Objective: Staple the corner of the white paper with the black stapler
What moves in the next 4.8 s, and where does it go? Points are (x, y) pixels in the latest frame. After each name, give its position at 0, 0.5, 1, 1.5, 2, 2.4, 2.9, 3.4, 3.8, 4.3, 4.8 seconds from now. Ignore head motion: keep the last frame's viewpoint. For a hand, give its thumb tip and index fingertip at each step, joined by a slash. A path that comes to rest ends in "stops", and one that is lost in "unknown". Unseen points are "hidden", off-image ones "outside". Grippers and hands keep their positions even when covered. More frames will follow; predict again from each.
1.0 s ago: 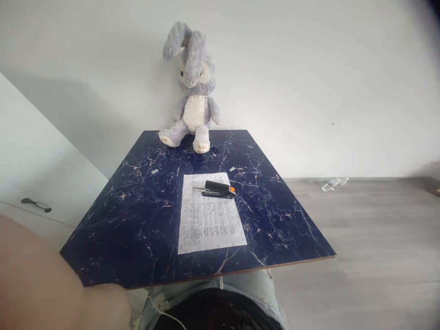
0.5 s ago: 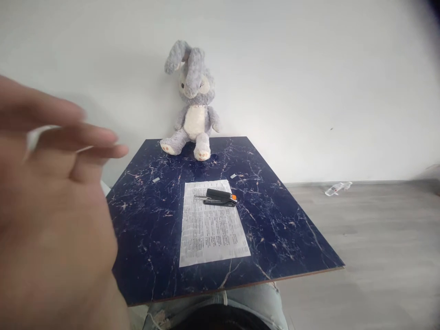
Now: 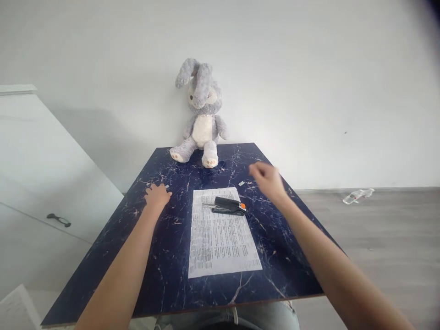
black stapler with orange button: (229, 206) (227, 206) (228, 204) (227, 204) (228, 204) (228, 203) (228, 203) (233, 203) (229, 211) (257, 193) (241, 206)
white printed paper: (221, 230) (221, 230) (221, 230) (221, 230) (221, 230) (221, 230) (221, 230) (221, 230) (221, 230) (211, 231) (207, 233)
small silver staple strip: (178, 189) (192, 190) (209, 192) hidden hidden hidden hidden hidden hidden hidden hidden
left hand: (169, 192)/(164, 189) (172, 190)/(174, 190) (207, 193)/(212, 192) (213, 204)/(217, 197) (216, 202)/(217, 199) (216, 202)/(218, 197) (216, 204)/(218, 199) (217, 207)/(217, 200) (220, 211)/(221, 201) (215, 209)/(216, 202) (222, 216)/(228, 210)

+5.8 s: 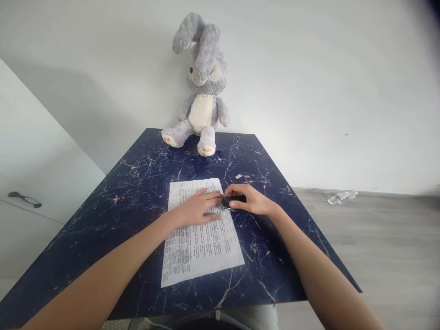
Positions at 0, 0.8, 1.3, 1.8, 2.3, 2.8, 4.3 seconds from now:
black stapler with orange button: (234, 201) (227, 200) (232, 201) (250, 189) (210, 196) (253, 209) (253, 209)
white printed paper: (199, 230) (202, 231) (202, 231) (202, 231) (201, 234) (247, 241) (217, 232)
left hand: (221, 219)/(228, 204) (226, 222)/(227, 196) (225, 221)/(226, 194) (223, 221)/(225, 193) (181, 170)/(174, 183) (190, 175)/(178, 184) (142, 169)/(134, 177)
right hand: (228, 202)/(228, 200) (222, 193)/(224, 196) (224, 192)/(226, 200) (247, 194)/(254, 194) (210, 203)/(218, 202) (263, 187)/(257, 191) (213, 198)/(203, 190)

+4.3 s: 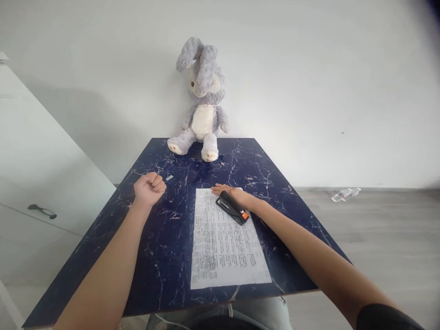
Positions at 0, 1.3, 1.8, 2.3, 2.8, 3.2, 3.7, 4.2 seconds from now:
black stapler with orange button: (232, 207) (236, 198) (236, 199) (236, 201) (236, 201) (232, 196) (226, 192) (228, 188)
left hand: (155, 177)/(147, 184) (215, 198)/(220, 194) (211, 195)/(218, 193) (208, 184)/(214, 185) (208, 184)/(214, 186) (206, 180)/(212, 179) (215, 187)/(215, 184) (214, 184)/(213, 185)
right hand: (220, 200)/(210, 194) (238, 202)/(233, 198) (240, 204)/(232, 197) (252, 208)/(234, 195) (245, 206)/(232, 192) (235, 200)/(223, 191) (230, 197)/(216, 194) (238, 191)/(223, 186)

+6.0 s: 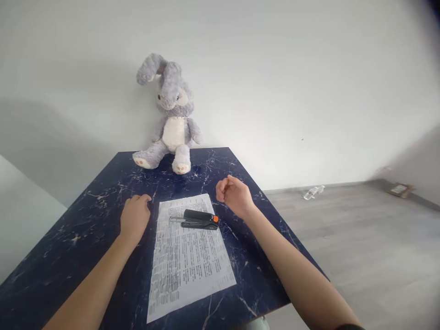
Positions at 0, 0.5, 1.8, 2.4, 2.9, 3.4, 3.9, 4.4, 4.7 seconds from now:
black stapler with orange button: (200, 220) (200, 220) (200, 218) (203, 215) (203, 218) (198, 216) (219, 198) (215, 203) (211, 202)
white printed paper: (188, 252) (188, 252) (188, 252) (188, 252) (188, 252) (188, 252) (189, 256) (189, 260) (191, 264)
left hand: (145, 202)/(151, 200) (172, 200)/(173, 199) (181, 219)/(184, 218) (181, 223)/(187, 221) (187, 232)/(190, 217) (188, 215)/(187, 210) (174, 221)/(186, 206) (186, 228)/(203, 218) (189, 233)/(208, 223)
right hand: (226, 177)/(222, 192) (218, 184)/(214, 205) (200, 224)/(191, 213) (204, 216)/(195, 209) (196, 226)/(198, 219) (194, 220)/(193, 212) (216, 200)/(211, 193) (210, 206)/(206, 201) (208, 197)/(203, 202)

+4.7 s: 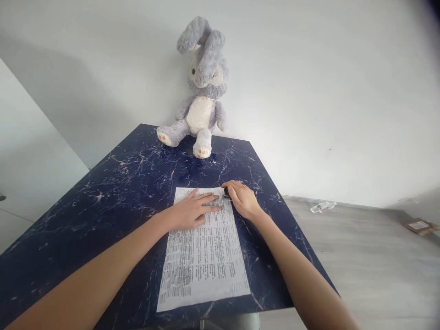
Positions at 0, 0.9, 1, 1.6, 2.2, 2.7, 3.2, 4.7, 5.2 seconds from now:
black stapler with orange button: (230, 192) (234, 191) (225, 195) (213, 206) (246, 213) (219, 209) (219, 209) (221, 203) (217, 198)
white printed paper: (202, 245) (202, 245) (202, 245) (202, 245) (232, 241) (200, 242) (165, 245) (206, 235) (206, 235)
left hand: (204, 216)/(224, 211) (206, 217)/(222, 210) (206, 217)/(222, 210) (198, 195)/(204, 201) (195, 191)/(201, 199) (163, 178)/(169, 179) (153, 174)/(159, 180) (188, 181)/(192, 185) (187, 176)/(192, 177)
right hand: (229, 186)/(222, 190) (218, 196)/(217, 192) (219, 196)/(220, 192) (210, 200)/(216, 201) (239, 199)/(238, 203) (204, 193)/(199, 181) (180, 191)/(169, 189) (239, 209)/(225, 200) (218, 203)/(215, 198)

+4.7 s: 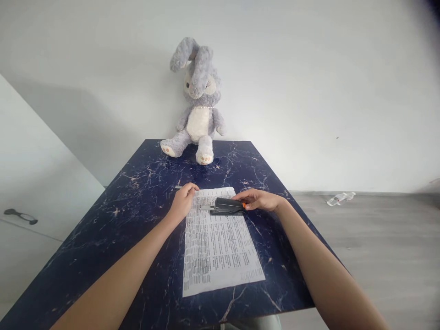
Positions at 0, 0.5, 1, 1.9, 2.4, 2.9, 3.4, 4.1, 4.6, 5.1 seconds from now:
black stapler with orange button: (228, 206) (224, 202) (218, 194) (220, 205) (221, 206) (221, 204) (221, 204) (223, 200) stops
small silver staple strip: hidden hidden hidden hidden (227, 185) (248, 184) stops
left hand: (194, 188)/(198, 192) (192, 183)/(197, 184) (203, 189)/(203, 186) (210, 199)/(202, 201) (198, 190)/(197, 190) (179, 191)/(183, 189) (197, 189)/(201, 191) (209, 204)/(210, 199) (209, 205)/(211, 203) (209, 205)/(211, 204)
right hand: (245, 210)/(231, 203) (225, 206)/(221, 202) (224, 198)/(213, 197) (217, 205)/(213, 193) (234, 186)/(233, 185) (251, 181)/(251, 181) (219, 205)/(219, 202) (222, 198)/(221, 200) stops

